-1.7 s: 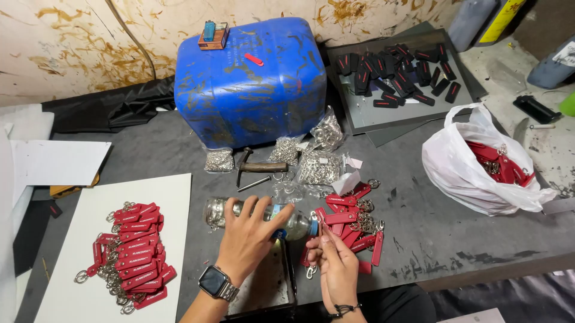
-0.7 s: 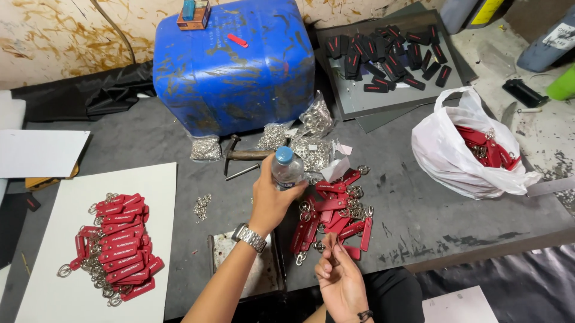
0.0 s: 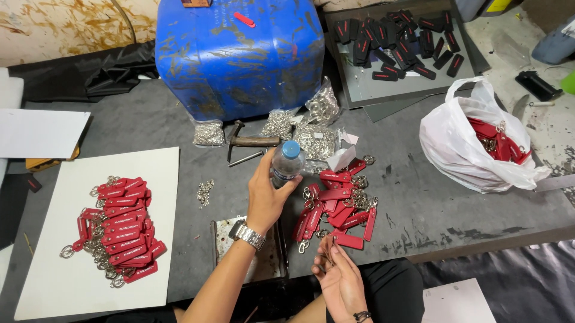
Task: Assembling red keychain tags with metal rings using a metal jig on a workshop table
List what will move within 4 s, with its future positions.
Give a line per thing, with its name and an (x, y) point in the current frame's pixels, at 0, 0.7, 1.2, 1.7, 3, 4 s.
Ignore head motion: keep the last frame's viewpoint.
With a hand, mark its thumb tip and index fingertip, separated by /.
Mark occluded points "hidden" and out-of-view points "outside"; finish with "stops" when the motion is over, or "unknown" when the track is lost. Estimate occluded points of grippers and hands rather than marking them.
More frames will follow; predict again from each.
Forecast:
red keychain tag with metal clasp: (301, 224) (284, 231) (270, 236) (265, 238) (253, 248) (257, 241)
small brownish wiping pad: (328, 244) (334, 246) (322, 256) (302, 262) hidden hidden
left hand: (299, 181)/(278, 148) (309, 220)/(302, 214) (261, 239)/(254, 234) (256, 245)/(254, 235) (249, 260)/(244, 250) (250, 260)/(245, 249)
right hand: (335, 250)/(324, 239) (339, 251)/(330, 239) (328, 260)/(318, 249) (310, 266)/(299, 256) (264, 247)/(256, 234) (251, 262)/(242, 251)

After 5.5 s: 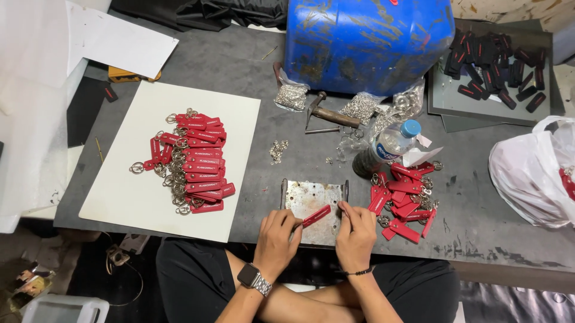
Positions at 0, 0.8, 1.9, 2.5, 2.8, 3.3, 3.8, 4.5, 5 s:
left hand: (299, 227)/(299, 223) (298, 227)/(301, 212) (295, 230)/(297, 221) (295, 230)/(296, 222) (295, 230)/(297, 223) (295, 229)/(297, 223) (294, 230)/(296, 222) (293, 230)/(291, 229) (292, 231)/(290, 231)
right hand: (345, 216)/(341, 204) (331, 227)/(328, 214) (318, 231)/(312, 213) (303, 237)/(301, 220) (302, 240)/(299, 222) (319, 227)/(319, 211) (316, 221)/(316, 206) (311, 231)/(306, 212) (302, 233)/(297, 216)

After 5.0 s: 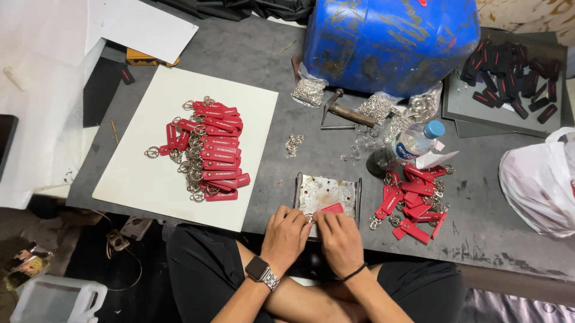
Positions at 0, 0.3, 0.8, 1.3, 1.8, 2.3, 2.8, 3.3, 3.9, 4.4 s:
left hand: (309, 224)/(307, 223) (308, 225)/(307, 221) (310, 223)/(308, 221) (311, 222)/(309, 220) (313, 222)/(310, 221) (314, 221)/(311, 220) (317, 223)/(312, 214) (314, 209)/(312, 196) (312, 219)/(310, 210) (312, 217)/(311, 209)
right hand: (319, 226)/(316, 209) (315, 228)/(313, 210) (336, 216)/(335, 201) (333, 227)/(332, 207) (338, 214)/(338, 200) (349, 208)/(348, 196) (370, 238)/(364, 223) (364, 242)/(359, 229) (324, 220)/(322, 205) (320, 218)/(318, 205)

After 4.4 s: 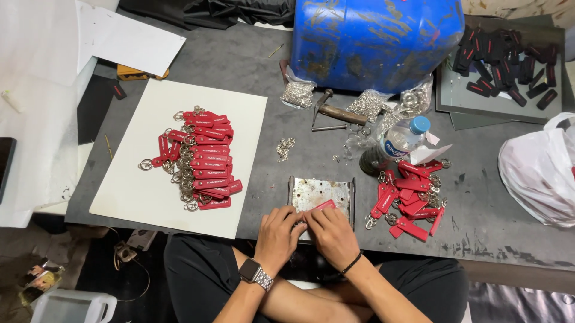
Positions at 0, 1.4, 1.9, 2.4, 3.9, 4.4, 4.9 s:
red keychain tag with metal clasp: (320, 207) (316, 210) (316, 212) (321, 206) (317, 215) (321, 214) (319, 221)
right hand: (309, 225)/(306, 212) (331, 208)/(333, 197) (321, 217)/(317, 202) (312, 225)/(307, 210) (332, 223)/(333, 207) (312, 238)/(306, 222) (359, 245)/(357, 230)

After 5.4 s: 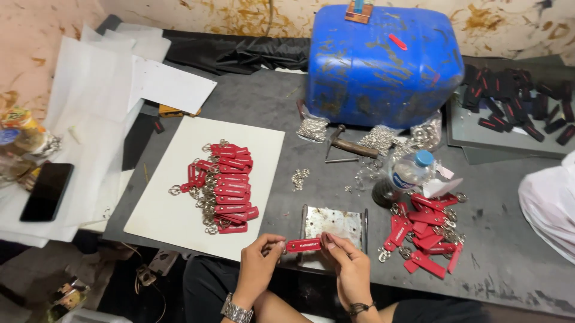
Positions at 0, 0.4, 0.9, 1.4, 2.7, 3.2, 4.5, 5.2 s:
clear plastic bottle with blue cap: (403, 179) (403, 179) (403, 179) (403, 179) (407, 179) (371, 194) (396, 174) (402, 180)
red keychain tag with metal clasp: (303, 245) (240, 216) (234, 185) stops
small brownish wiping pad: hidden hidden hidden (306, 250) (425, 212) (408, 230) (404, 258) (409, 262)
left hand: (282, 246)/(286, 242) (226, 218)/(226, 211) (195, 194)/(192, 183) (303, 249)/(304, 243) (410, 197)/(407, 159) (368, 211)/(406, 190) (402, 193)/(391, 157) (399, 240)/(388, 223)
right hand: (333, 248)/(328, 237) (270, 223)/(262, 216) (274, 191)/(271, 183) (311, 260)/(303, 250) (429, 222)/(421, 211) (411, 239)/(404, 228) (409, 266)/(399, 255) (415, 272)/(408, 259)

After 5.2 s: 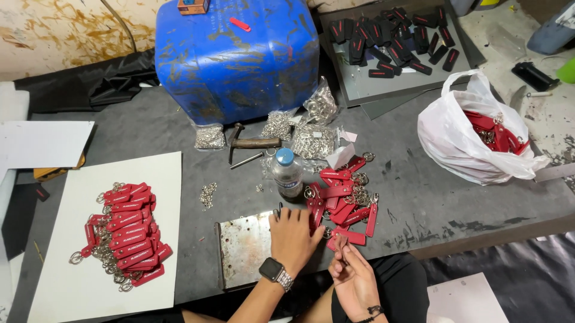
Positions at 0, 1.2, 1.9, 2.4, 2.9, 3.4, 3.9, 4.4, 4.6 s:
red keychain tag with metal clasp: (315, 214) (256, 259) (257, 246) (259, 246) (256, 246) (249, 254) (255, 243) stops
small brownish wiping pad: (340, 242) (313, 261) (311, 265) hidden hidden hidden hidden hidden hidden
left hand: (321, 227)/(308, 214) (250, 267)/(243, 262) (250, 248)/(243, 238) (254, 258)/(249, 248) (250, 263)/(246, 256) stops
right hand: (347, 251)/(339, 240) (319, 267)/(310, 258) (317, 271)/(307, 262) (294, 254)/(288, 247) (259, 260)/(250, 247) (258, 253)/(252, 245) (252, 265)/(243, 254) (261, 260)/(254, 248) (268, 254)/(261, 245)

